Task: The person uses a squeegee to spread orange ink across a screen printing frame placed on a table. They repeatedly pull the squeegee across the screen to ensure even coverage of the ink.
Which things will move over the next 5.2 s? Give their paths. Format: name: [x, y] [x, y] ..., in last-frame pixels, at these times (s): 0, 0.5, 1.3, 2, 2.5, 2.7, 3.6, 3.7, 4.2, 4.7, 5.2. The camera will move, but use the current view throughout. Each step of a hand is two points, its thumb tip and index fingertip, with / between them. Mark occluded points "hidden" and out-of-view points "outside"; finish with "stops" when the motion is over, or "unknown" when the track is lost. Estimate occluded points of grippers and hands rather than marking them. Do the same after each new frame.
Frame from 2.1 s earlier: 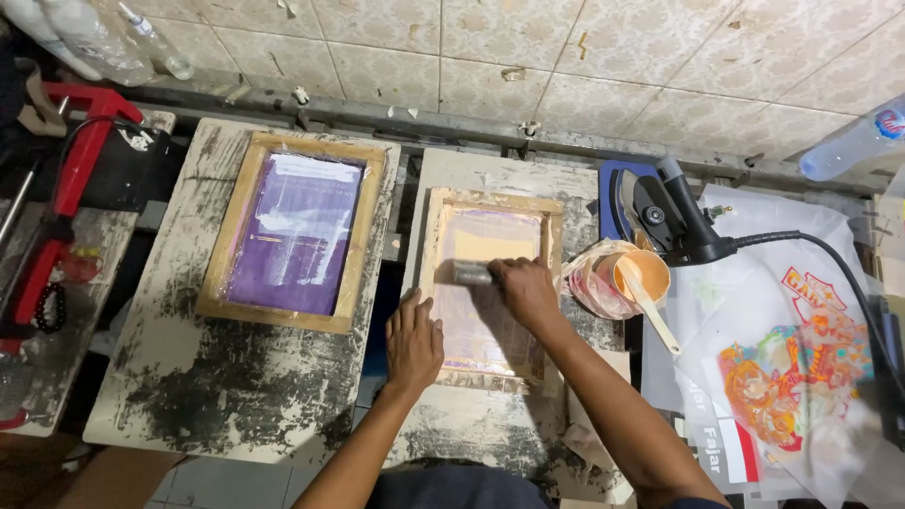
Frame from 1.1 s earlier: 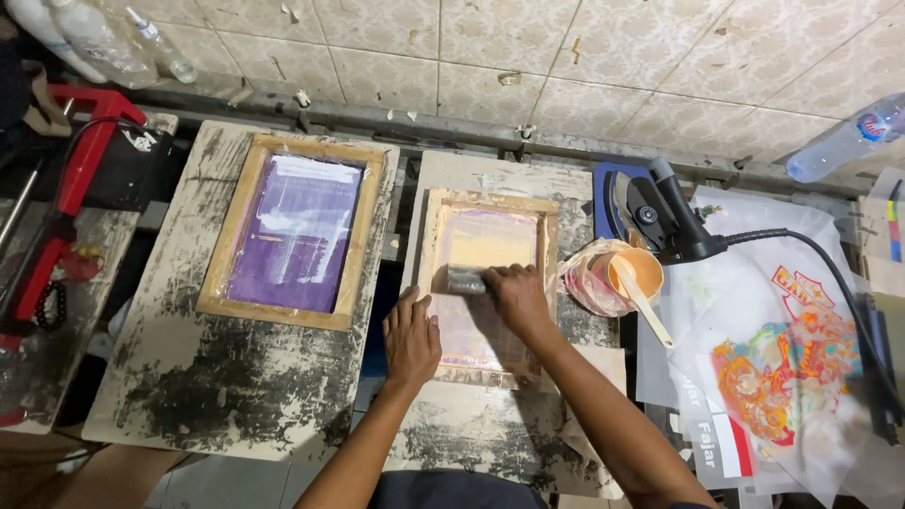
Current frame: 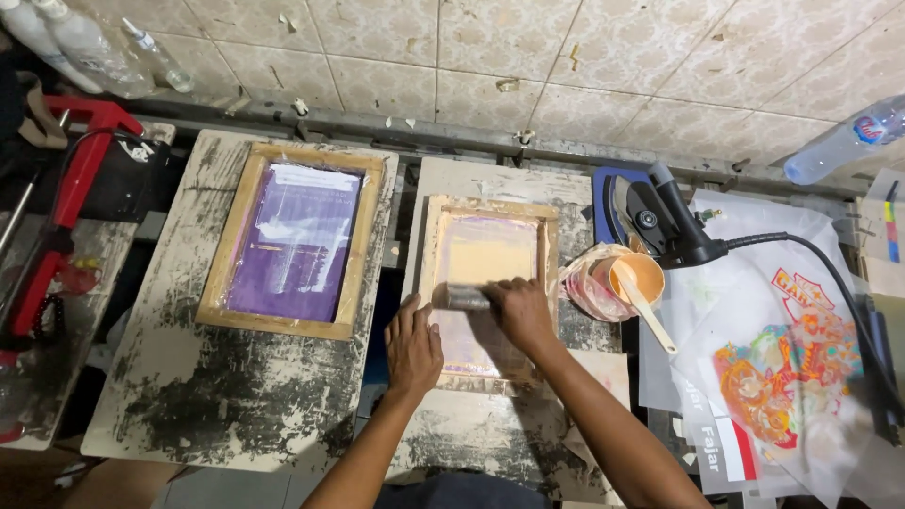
squeegee with dark metal handle: [472, 297] [473, 263] [467, 296] [470, 301] [470, 296] [470, 243] [474, 301] [473, 286] [468, 307] [472, 295] [472, 260]
right hand: [494, 302]/[489, 300] [496, 276]/[496, 268] [485, 300]/[481, 295] [492, 311]/[492, 308] [492, 306]/[491, 301] [490, 253]/[489, 247] [491, 304]/[483, 298] [496, 296]/[490, 286] [492, 318]/[488, 312] [486, 304]/[482, 297] [492, 269]/[490, 265]

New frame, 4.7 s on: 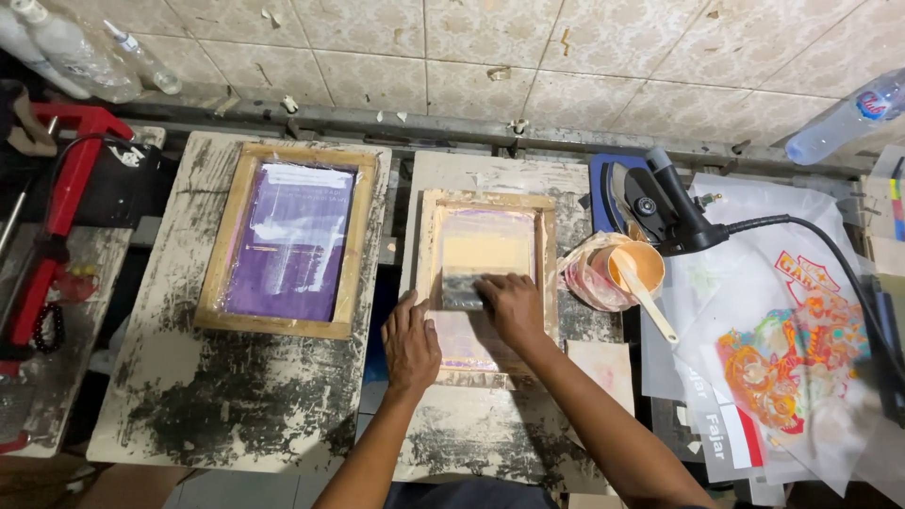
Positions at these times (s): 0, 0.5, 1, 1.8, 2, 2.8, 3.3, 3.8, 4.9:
squeegee with dark metal handle: [470, 290] [469, 255] [469, 248] [467, 286] [467, 302] [471, 225] [470, 277] [470, 274] [468, 303]
right hand: [484, 299]/[480, 291] [490, 263]/[487, 259] [487, 254]/[481, 246] [491, 299]/[488, 289] [496, 318]/[493, 307] [493, 234]/[489, 227] [498, 291]/[496, 284] [495, 289]/[487, 273] [495, 317]/[485, 304]

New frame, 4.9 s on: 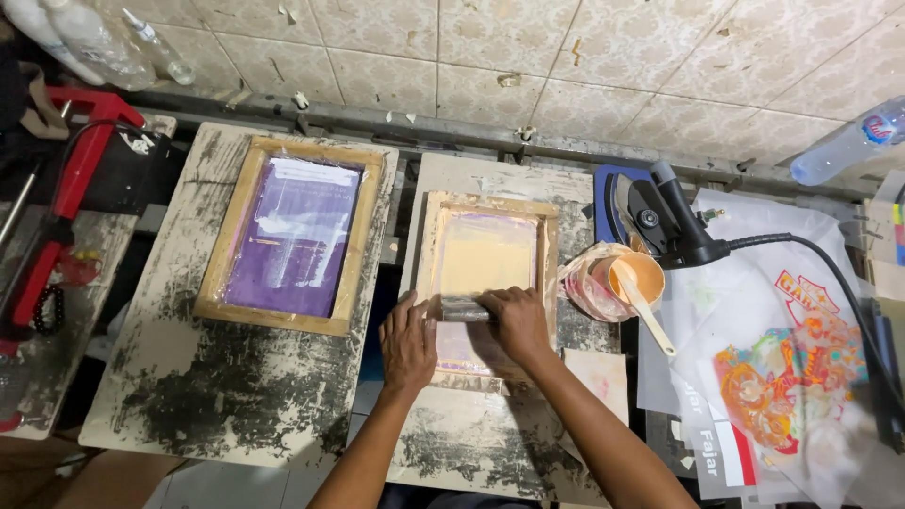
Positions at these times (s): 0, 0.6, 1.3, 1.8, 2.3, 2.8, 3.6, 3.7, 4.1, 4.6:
squeegee with dark metal handle: [467, 307] [464, 318] [524, 328] [528, 337] [530, 336] [539, 310] [557, 282] [558, 282] [573, 274] [574, 222]
wooden screen printing frame with orange ink: [486, 290] [486, 290] [486, 290] [481, 296] [482, 294] [484, 279] [494, 263] [494, 264] [499, 251] [501, 192]
left hand: [433, 319]/[429, 306] [427, 320]/[428, 307] [443, 401]/[412, 328] [435, 394]/[409, 334] [438, 394]/[413, 336] [440, 375]/[414, 314] [410, 303]/[409, 267] [409, 309]/[410, 273] [413, 306]/[416, 271] [417, 253]/[419, 218]
right hand: [493, 322]/[484, 308] [488, 332]/[482, 322] [527, 333]/[551, 322] [530, 367]/[545, 380] [532, 367]/[543, 372] [548, 344]/[565, 362] [566, 300]/[577, 321] [563, 302]/[577, 325] [578, 300]/[588, 315] [585, 251]/[594, 264]

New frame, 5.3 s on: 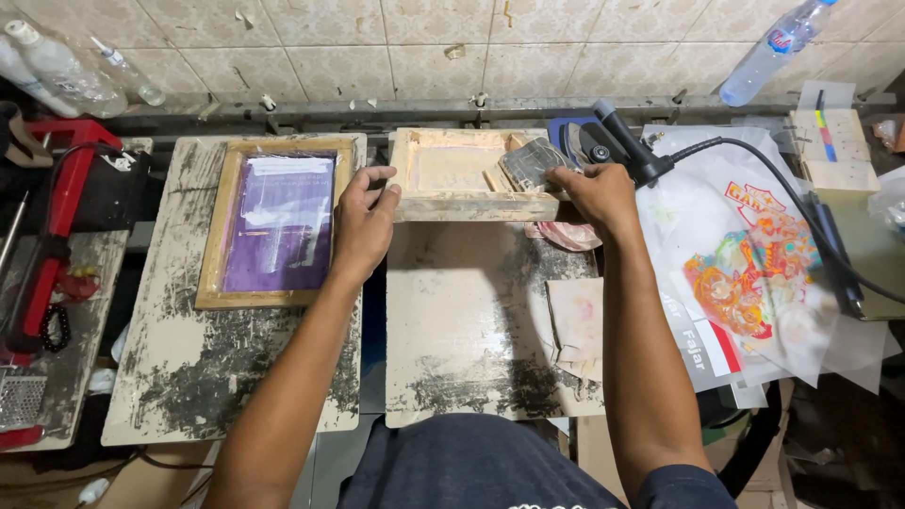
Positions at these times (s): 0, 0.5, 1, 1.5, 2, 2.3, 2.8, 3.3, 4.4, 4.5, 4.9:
squeegee with dark metal handle: [532, 165] [536, 175] [537, 175] [549, 106] [558, 37] [544, 104] [518, 227] [513, 257] [513, 275] stops
wooden screen printing frame with orange ink: [471, 173] [480, 189] [478, 185] [481, 117] [487, 48] [469, 97] [463, 216] [462, 236] [465, 242] stops
left hand: [394, 187]/[396, 171] [402, 189]/[394, 190] [404, 184]/[388, 184] [400, 107]/[378, 108] [403, 33]/[381, 32] [399, 139]/[376, 134] [408, 273]/[383, 269] [411, 310]/[388, 300] [398, 310]/[399, 301] stops
right hand: [561, 176]/[573, 185] [565, 176]/[576, 184] [565, 178]/[574, 188] [574, 115]/[586, 129] [581, 47]/[587, 67] [560, 122]/[571, 137] [539, 250]/[558, 269] [516, 281]/[533, 297] [528, 310]/[541, 313] stops

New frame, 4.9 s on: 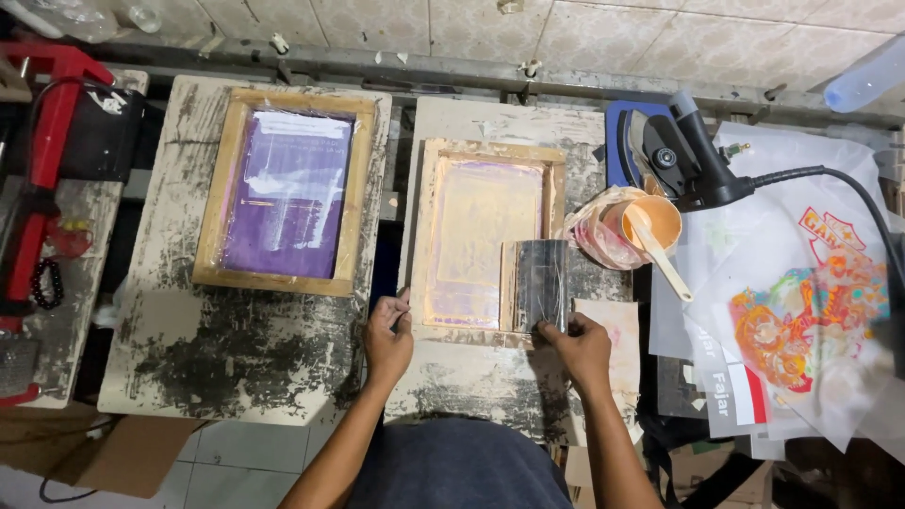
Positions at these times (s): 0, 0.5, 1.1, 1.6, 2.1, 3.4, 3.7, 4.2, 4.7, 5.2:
squeegee with dark metal handle: [536, 287] [538, 275] [536, 271] [540, 256] [511, 166] [472, 242] [473, 182] [475, 176] [465, 256] [473, 222]
left hand: [406, 315]/[409, 310] [410, 307]/[411, 302] [402, 262]/[402, 254] [425, 224]/[432, 209] [426, 218]/[435, 205] [426, 218]/[435, 205] [427, 219]/[435, 206] [426, 222]/[436, 207] [434, 235]/[433, 208] [423, 222]/[433, 207]
right hand: [546, 325]/[558, 327] [548, 318]/[558, 318] [541, 293]/[568, 287] [551, 261]/[558, 260] [518, 194]/[527, 172] [497, 253]/[495, 249] [502, 198]/[497, 185] [501, 189]/[500, 180] [491, 273]/[491, 259] [485, 230]/[480, 222]

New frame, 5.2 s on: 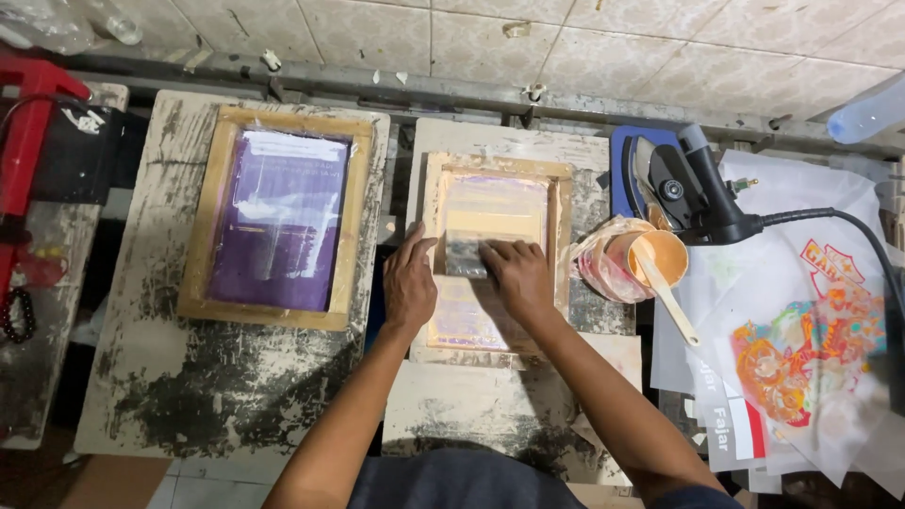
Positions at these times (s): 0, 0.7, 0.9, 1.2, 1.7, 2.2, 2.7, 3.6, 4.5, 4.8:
squeegee with dark metal handle: [475, 256] [476, 281] [478, 256] [478, 252] [479, 216] [480, 228] [480, 217] [478, 232] [475, 293] [479, 222]
right hand: [487, 265]/[482, 256] [500, 296]/[499, 285] [505, 274]/[502, 261] [491, 261]/[486, 245] [503, 227]/[500, 216] [502, 243]/[498, 228] [509, 228]/[503, 218] [494, 240]/[488, 230] [501, 309]/[500, 298] [496, 232]/[492, 222]

